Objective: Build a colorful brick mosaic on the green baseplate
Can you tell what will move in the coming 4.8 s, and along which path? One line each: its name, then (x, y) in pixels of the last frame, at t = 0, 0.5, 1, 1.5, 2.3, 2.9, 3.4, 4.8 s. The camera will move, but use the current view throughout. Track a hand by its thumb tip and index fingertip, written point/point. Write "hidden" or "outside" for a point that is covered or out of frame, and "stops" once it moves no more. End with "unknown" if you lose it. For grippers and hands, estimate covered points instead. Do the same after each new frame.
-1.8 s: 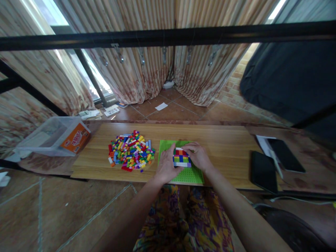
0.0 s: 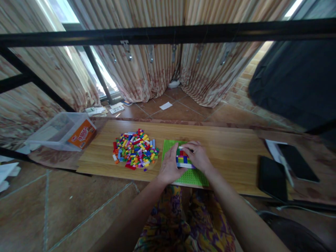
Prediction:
left hand: (185, 168)/(178, 144) (185, 168)/(177, 144) (185, 168)/(177, 144) (185, 167)/(177, 144) (185, 168)/(176, 146) (150, 165)/(147, 153) (135, 157)/(136, 151) (141, 140)/(146, 136)
right hand: (183, 148)/(180, 149) (181, 149)/(178, 151) (182, 149)/(178, 150) (181, 149)/(178, 151) (181, 149)/(180, 147) (214, 172)/(213, 170) (209, 168)/(207, 165) (207, 166)/(206, 165)

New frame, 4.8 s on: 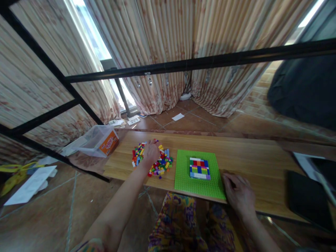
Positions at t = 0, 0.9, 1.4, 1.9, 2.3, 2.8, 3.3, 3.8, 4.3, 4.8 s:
yellow, green and blue brick cluster: hidden hidden hidden (163, 161) (173, 175) (178, 189) (157, 188) (160, 183) (163, 187) (161, 181)
small yellow brick: hidden hidden hidden hidden (177, 175) (185, 189) (173, 176) (168, 173) hidden hidden
left hand: (157, 149)/(161, 145) (157, 148)/(160, 144) (156, 148)/(162, 142) (158, 156)/(162, 151) (172, 176)/(174, 167) (180, 195)/(180, 183) (160, 189)/(159, 184) (163, 185)/(160, 178) (167, 189)/(166, 184) (165, 181)/(163, 177)
right hand: (223, 177)/(223, 176) (224, 178)/(222, 176) (224, 177)/(222, 176) (225, 177)/(224, 176) (191, 179)/(190, 174) (182, 194)/(182, 189) (174, 179)/(171, 177) (170, 177)/(168, 173) (165, 185)/(165, 183) (169, 175)/(169, 175)

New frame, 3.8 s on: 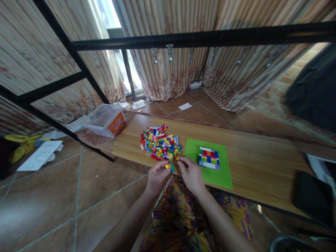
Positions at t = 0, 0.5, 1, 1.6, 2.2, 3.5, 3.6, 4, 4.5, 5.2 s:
yellow, green and blue brick cluster: (170, 167) (174, 170) (172, 164) (170, 163) (178, 166) (164, 153) (160, 149) hidden hidden hidden
green brick: hidden hidden hidden hidden hidden hidden hidden (179, 156) (179, 155) (200, 167)
left hand: (173, 169)/(169, 163) (179, 172)/(176, 168) (177, 165)/(173, 162) (175, 165)/(170, 160) (183, 170)/(179, 165) (166, 153)/(164, 150) (164, 151)/(162, 147) (161, 146)/(163, 140) (158, 153)/(160, 148) (198, 167)/(197, 166)
right hand: (179, 162)/(177, 159) (177, 169)/(175, 167) (180, 160)/(178, 160) (184, 159)/(182, 155) (179, 165)/(178, 163) (174, 147)/(173, 145) (176, 147)/(173, 143) (181, 159)/(179, 156) (182, 157)/(177, 153) (202, 170)/(202, 162)

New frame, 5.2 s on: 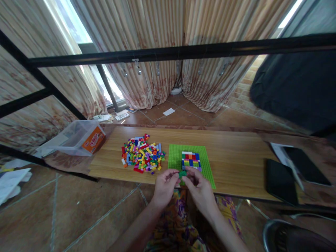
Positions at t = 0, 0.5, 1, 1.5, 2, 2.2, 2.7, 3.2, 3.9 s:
green brick: (183, 174) (192, 170) (188, 162) (191, 161) (195, 154) stops
left hand: (180, 174)/(180, 173) (190, 171)/(189, 172) (187, 164)/(186, 162) (189, 164)/(189, 161) (183, 158)/(183, 151) (183, 159)/(184, 152) (186, 159)/(186, 151) (185, 159)/(186, 151) (193, 161)/(194, 152)
right hand: (184, 176)/(184, 168) (191, 176)/(191, 167) (188, 166)/(185, 159) (192, 165)/(190, 158) (196, 158)/(193, 153) (196, 158)/(193, 152) (195, 157)/(197, 152) (197, 155)/(196, 154) (197, 155)/(195, 155)

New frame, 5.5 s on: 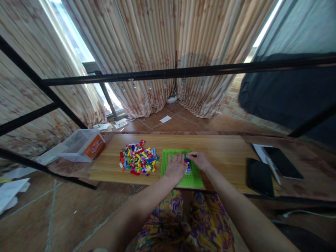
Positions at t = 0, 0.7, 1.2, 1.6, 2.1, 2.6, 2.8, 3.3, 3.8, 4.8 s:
yellow brick: hidden hidden hidden hidden hidden (175, 159) (173, 160) (181, 159) stops
left hand: (187, 166)/(185, 157) (166, 175)/(167, 165) (159, 176)/(160, 166) (137, 162)/(136, 161) (145, 159)/(148, 158) (171, 160)/(176, 159) (170, 161)/(174, 160) (179, 160)/(181, 159) (181, 161)/(182, 159) (182, 161)/(185, 158)

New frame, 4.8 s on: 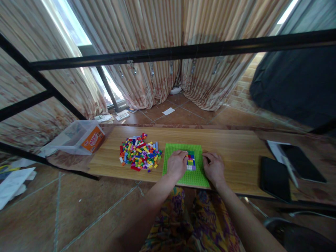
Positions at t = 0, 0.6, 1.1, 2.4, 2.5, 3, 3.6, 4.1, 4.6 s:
yellow brick: hidden hidden hidden hidden hidden (175, 155) (183, 154) stops
left hand: (187, 157)/(189, 154) (187, 158)/(189, 158) (160, 162)/(163, 156) (137, 152)/(141, 152) (137, 151)/(141, 151) (173, 158)/(174, 156) (185, 158)/(184, 156) stops

